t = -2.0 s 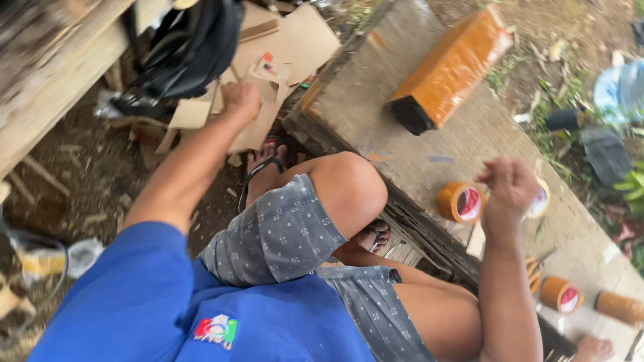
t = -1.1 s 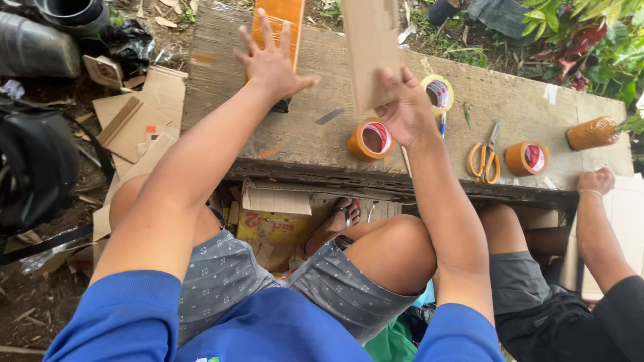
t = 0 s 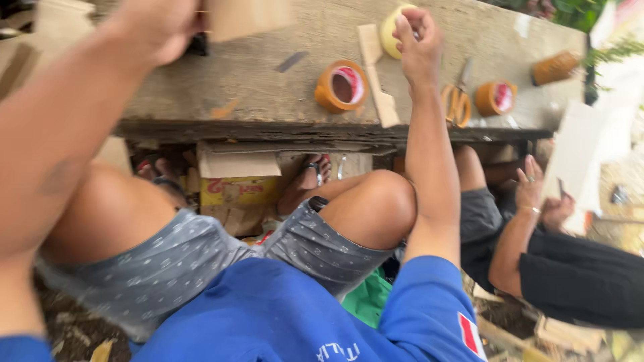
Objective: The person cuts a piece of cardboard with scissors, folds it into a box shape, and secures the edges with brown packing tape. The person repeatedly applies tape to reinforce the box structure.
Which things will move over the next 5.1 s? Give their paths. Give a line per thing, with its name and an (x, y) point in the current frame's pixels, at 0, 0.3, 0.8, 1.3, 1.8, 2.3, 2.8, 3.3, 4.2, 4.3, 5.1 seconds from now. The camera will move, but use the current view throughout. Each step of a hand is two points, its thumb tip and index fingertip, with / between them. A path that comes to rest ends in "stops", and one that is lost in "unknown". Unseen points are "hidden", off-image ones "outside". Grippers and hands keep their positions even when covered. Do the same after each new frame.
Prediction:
brown cardboard piece: (250, 14) (194, 25) (227, 28) (255, 13) outside outside outside outside outside outside (243, 40)
orange-handled scissors: (459, 95) (459, 95) (463, 90) (466, 85) (482, 41) (288, 80) (276, 55) (287, 50) (276, 51) (276, 49) (284, 74)
left hand: outside (201, 36)/(205, 31) (220, 41)/(223, 33) (221, 4)/(219, 3) outside outside outside outside outside outside (256, 38)/(254, 34)
right hand: (401, 18)/(403, 15) (438, 114)/(434, 120) (339, 205)/(352, 196) (457, 102)/(470, 98) (457, 52)/(473, 50) (291, 77)/(283, 104) (275, 64)/(274, 84) (284, 50)/(291, 83) (275, 54)/(285, 92) (276, 52)/(286, 92) (286, 68)/(287, 107)

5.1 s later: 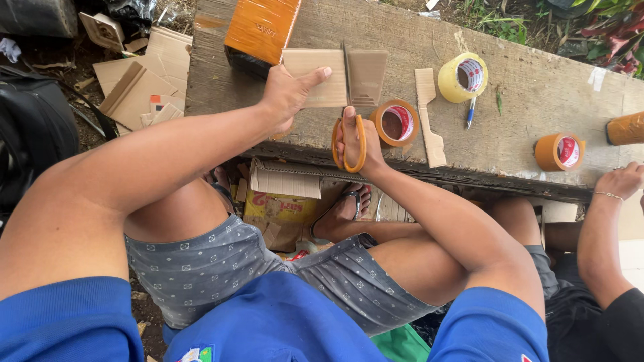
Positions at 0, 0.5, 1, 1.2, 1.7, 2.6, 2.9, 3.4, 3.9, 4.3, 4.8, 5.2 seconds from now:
brown cardboard piece: (317, 77) (317, 111) (345, 47) (299, 3) (295, 18) (310, 32) (311, 31) (311, 33) (308, 35) (311, 48) (320, 58) (321, 64)
orange-handled scissors: (349, 111) (383, 81) (404, 80) (361, 88) (340, 95) (347, 97) (347, 95) (348, 92) (350, 96) (351, 95) (357, 97) (359, 94)
small cardboard offcut with orange patch: (367, 77) (297, 101) stops
left hand: (330, 77)/(326, 74) (309, 114)/(319, 75) (333, 50)/(341, 48) outside (285, 19)/(301, 6) (316, 44)/(327, 28) (317, 46)/(329, 27) (317, 46)/(329, 28) (307, 27)/(321, 22) (315, 37)/(328, 38) (324, 48)/(335, 49) (327, 52)/(336, 53)
right hand: (352, 105)/(343, 139) (349, 99)/(358, 99) (364, 82)/(370, 82) (362, 90)/(350, 110) (340, 98)/(328, 117) (339, 116)/(343, 116) (339, 116)/(342, 117) (336, 114)/(345, 121) (336, 112)/(350, 127) (338, 110)/(350, 123) (346, 110)/(351, 122) (347, 107)/(353, 126)

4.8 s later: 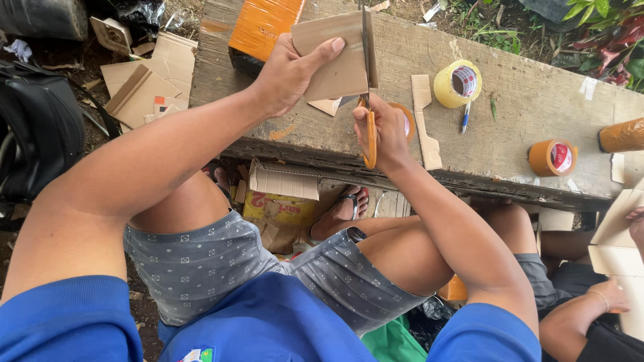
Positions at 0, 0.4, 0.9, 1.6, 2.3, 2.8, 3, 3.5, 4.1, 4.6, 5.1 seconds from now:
brown cardboard piece: (332, 56) (332, 63) (334, 75) (343, 95) (307, 67) (312, 102) (315, 88) (325, 60) (327, 60) (322, 63) (313, 56)
orange-handled scissors: (366, 97) (368, 94) (392, 82) (406, 71) (381, 71) (379, 81) (377, 75) (368, 90) (367, 90) (374, 89) (355, 94)
thin cardboard sliver with orange tip: (373, 52) (370, 57) (354, 78) stops
left hand: (337, 47)/(347, 48) (339, 50)/(347, 53) (334, 88)/(343, 67) outside/(293, 2) (300, 61)/(310, 33) (314, 79)/(319, 95) (318, 87)/(328, 82) (320, 60)/(338, 48) (324, 60)/(338, 49) (314, 67)/(324, 38) (309, 51)/(313, 53)
right hand: (355, 109)/(359, 121) (356, 106)/(359, 125) (365, 92)/(370, 100) (369, 91)/(385, 91) (358, 94)/(362, 96) (348, 110)/(366, 101) (362, 97)/(367, 99) (357, 113)/(363, 110) (354, 112)/(361, 95) (370, 103)/(364, 110) (346, 113)/(357, 110)

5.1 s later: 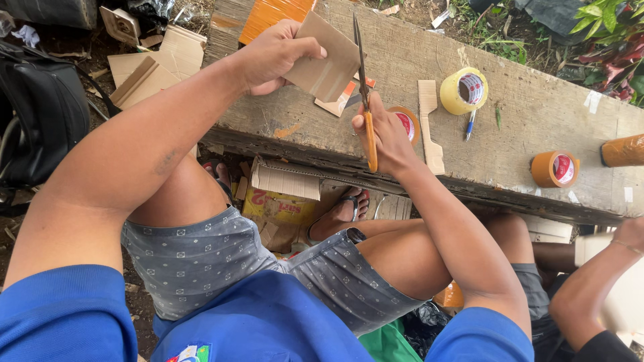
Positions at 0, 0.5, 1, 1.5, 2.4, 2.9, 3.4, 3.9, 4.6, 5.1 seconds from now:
brown cardboard piece: (324, 57) (329, 60) (332, 59) (329, 57) (330, 52) (334, 53) (335, 53) (326, 43) (335, 51) (315, 37)
orange-handled scissors: (364, 97) (368, 98) (371, 96) (370, 95) (368, 94) (370, 95) (383, 90) (367, 95) (371, 96) (364, 96)
left hand: (321, 52)/(324, 54) (324, 57)/(332, 57) (327, 55)/(336, 55) (327, 52)/(336, 54) (326, 51)/(336, 42) (331, 52)/(342, 41) (330, 62)/(338, 29) (325, 35)/(331, 30) (336, 48)/(343, 46) (303, 26)/(318, 11)
right hand: (355, 115)/(365, 112) (371, 121)/(356, 121) (363, 119)/(360, 99) (362, 117)/(363, 114) (366, 108)/(363, 119) (362, 110)/(361, 112) (375, 101)/(368, 108) (364, 115)/(361, 115) (360, 114)/(362, 113) (357, 100)/(357, 122)

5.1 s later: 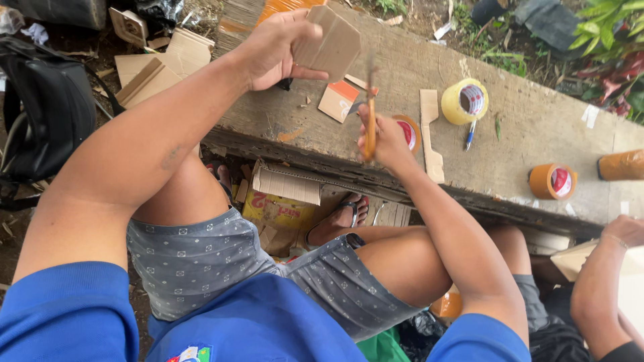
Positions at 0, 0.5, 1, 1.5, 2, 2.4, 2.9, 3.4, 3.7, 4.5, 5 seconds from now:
brown cardboard piece: (326, 43) (315, 34) (330, 27) (332, 28) (335, 30) (335, 30) (342, 43) (331, 24) (316, 31) stops
orange-handled scissors: (370, 103) (371, 97) (361, 90) (360, 93) (363, 93) (362, 93) (368, 94) (370, 91) (370, 113) (380, 103) (372, 91)
left hand: (315, 32)/(331, 18) (310, 39)/(315, 19) (330, 25)/(341, 28) (331, 27)/(344, 27) (333, 30)/(346, 27) (334, 30)/(348, 26) (342, 46)/(355, 44) (332, 34)/(341, 30) (306, 3)/(324, 21) (313, 53)/(315, 33) (316, 43)/(326, 29)
right hand: (364, 106)/(362, 128) (367, 103)/(360, 113) (356, 101)/(350, 112) (351, 106)/(348, 107) (359, 111)/(351, 114) (358, 110)/(353, 121) (362, 109)/(356, 121) (361, 93)/(355, 119) (356, 109)/(359, 131) (364, 115)/(367, 119) (366, 104)/(357, 107)

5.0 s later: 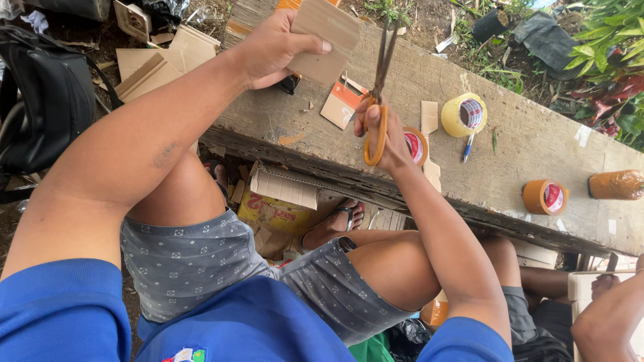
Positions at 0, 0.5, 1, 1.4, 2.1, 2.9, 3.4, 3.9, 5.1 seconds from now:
brown cardboard piece: (324, 40) (332, 56) (332, 58) (333, 51) (302, 60) (362, 93) (412, 95) (453, 84) (370, 36)
orange-handled scissors: (377, 99) (370, 99) (369, 98) (378, 93) (376, 113) (367, 128) stops
long orange-taped box: (300, 12) (300, 12) (300, 12) (300, 12) (300, 12) outside (336, 20) (350, 22) (214, 38)
left hand: (325, 49)/(335, 36) (334, 67)/(348, 54) (335, 68)/(346, 58) (336, 53)/(348, 43) (295, 69)/(298, 40) (306, 59)/(330, 44) (271, 59)/(310, 87) (276, 68)/outside (294, 106)/(306, 28)
right hand: (372, 112)/(362, 113) (350, 118)/(365, 111) (354, 116)/(362, 117) (374, 99)/(361, 112) (366, 119)/(368, 131) (346, 124)/(382, 64) (390, 127)/(442, 66) (418, 112)/(479, 63) (352, 77)/(377, 19)

